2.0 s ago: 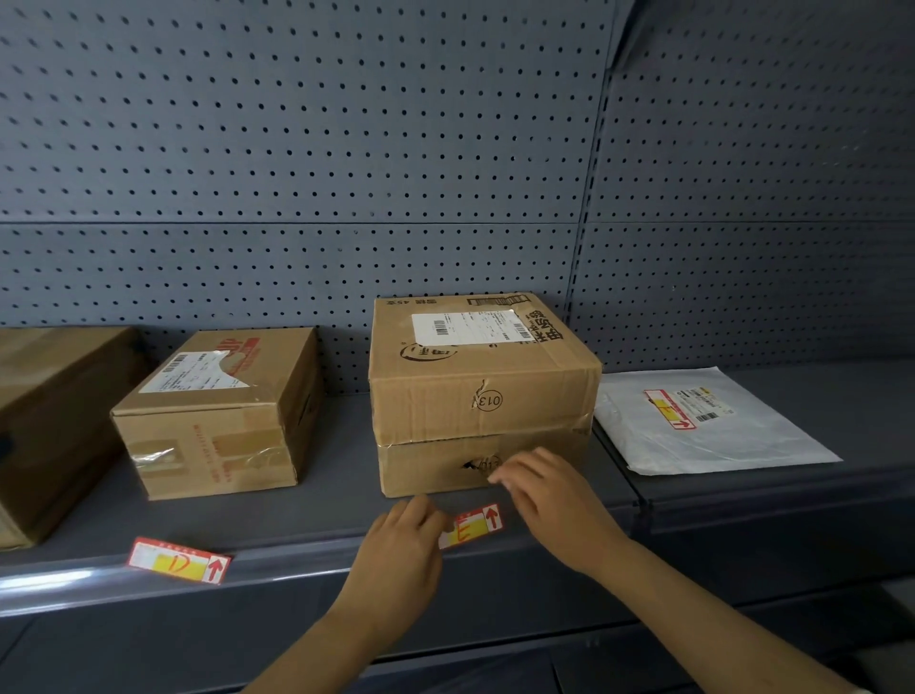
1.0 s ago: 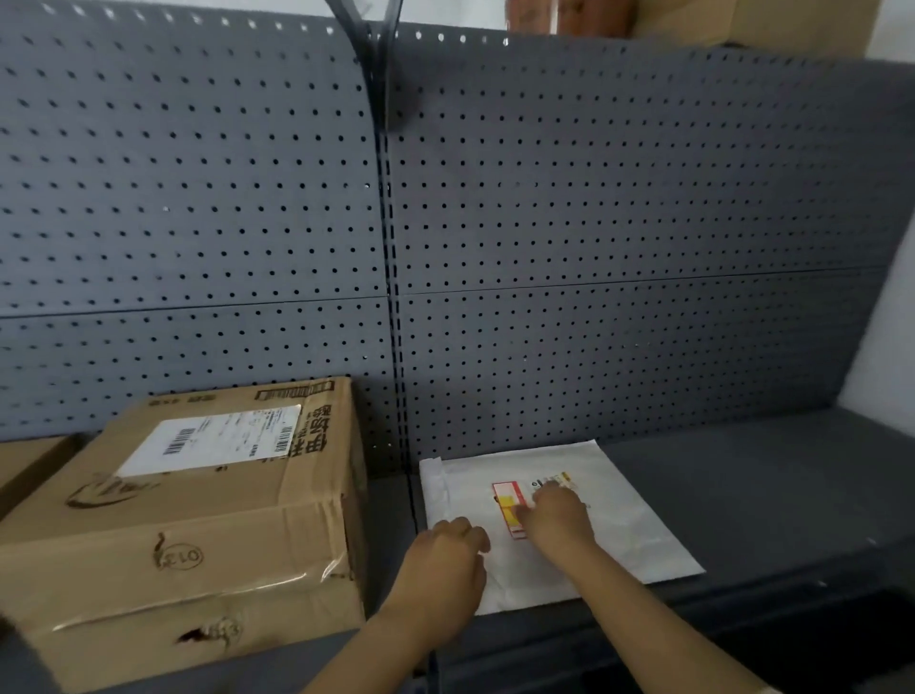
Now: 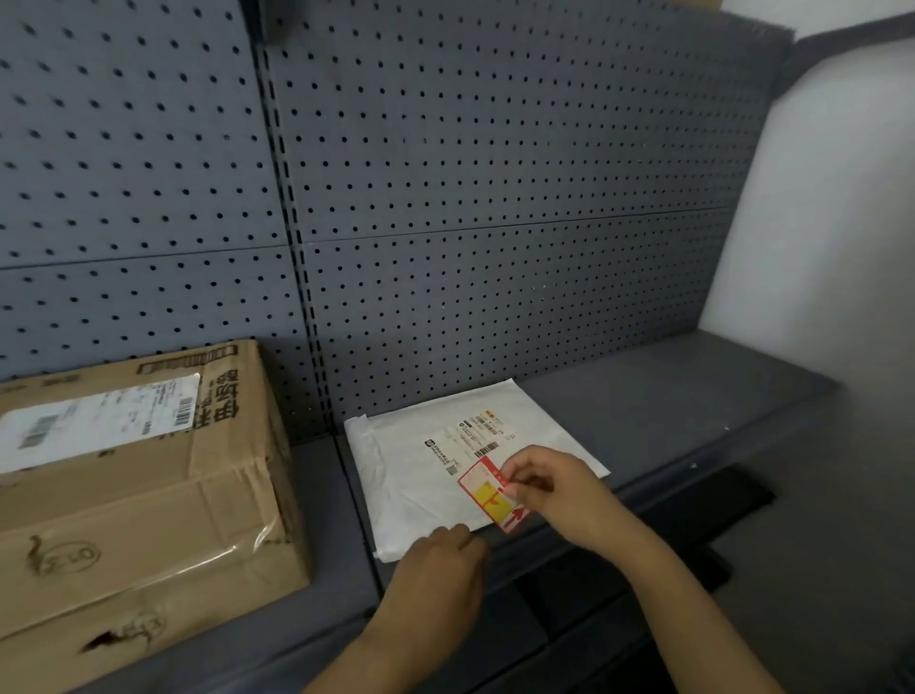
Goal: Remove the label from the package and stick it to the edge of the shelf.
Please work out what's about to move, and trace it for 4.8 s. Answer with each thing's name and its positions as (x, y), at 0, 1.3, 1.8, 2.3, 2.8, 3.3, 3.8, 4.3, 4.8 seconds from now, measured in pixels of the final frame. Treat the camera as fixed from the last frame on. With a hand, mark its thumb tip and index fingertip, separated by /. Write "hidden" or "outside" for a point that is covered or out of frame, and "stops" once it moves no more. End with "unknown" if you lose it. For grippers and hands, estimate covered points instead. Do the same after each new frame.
red and yellow label F: (493, 495) (506, 574) (517, 566) (505, 569) stops
left hand: (476, 558)/(485, 556) (475, 666)/(496, 616) (481, 653)/(501, 598) (476, 665)/(492, 587) outside/(425, 625) outside outside outside outside
right hand: (507, 489)/(501, 482) (532, 554)/(515, 539) (547, 559)/(530, 542) (537, 594)/(508, 552) (444, 677)/(418, 614) outside outside outside outside

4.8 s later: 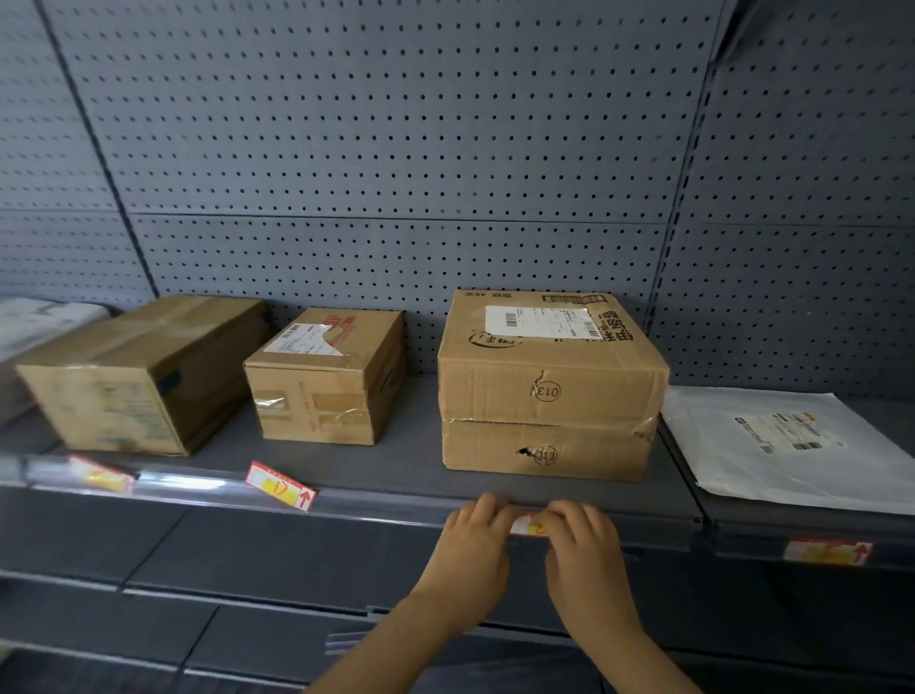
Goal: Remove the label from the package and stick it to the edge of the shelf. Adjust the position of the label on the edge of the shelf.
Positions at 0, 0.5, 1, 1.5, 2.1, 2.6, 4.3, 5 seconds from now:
red and yellow label D: (280, 486) (280, 486) (266, 490) (268, 501) (260, 499) (248, 498) hidden hidden
left hand: (499, 539)/(526, 502) (236, 498)/(262, 474) (242, 472)/(259, 464) (238, 524)/(251, 505) (231, 537)/(261, 495) (40, 532)/(73, 493) outside outside
right hand: (554, 565)/(536, 529) (330, 536)/(312, 522) (292, 500)/(289, 488) (315, 532)/(297, 505) (301, 552)/(294, 501) (130, 563)/(106, 535) outside outside

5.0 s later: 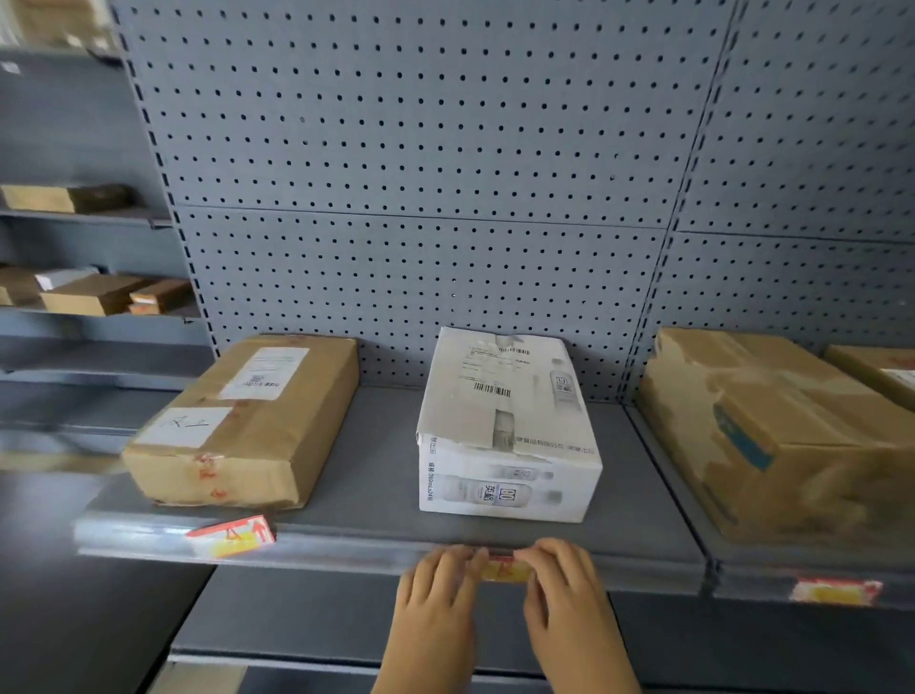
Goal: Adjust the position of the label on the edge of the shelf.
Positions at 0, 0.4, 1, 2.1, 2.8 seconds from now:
red and yellow label B: (502, 568) (497, 569) (490, 567) (462, 567) (462, 567)
left hand: (458, 610)/(486, 554) (450, 620)/(471, 552) (447, 633)/(461, 563) (169, 587)/(207, 532) (153, 587)/(189, 537)
right hand: (529, 598)/(515, 565) (526, 613)/(508, 567) (529, 611)/(511, 564) (264, 573)/(246, 531) (237, 610)/(227, 545)

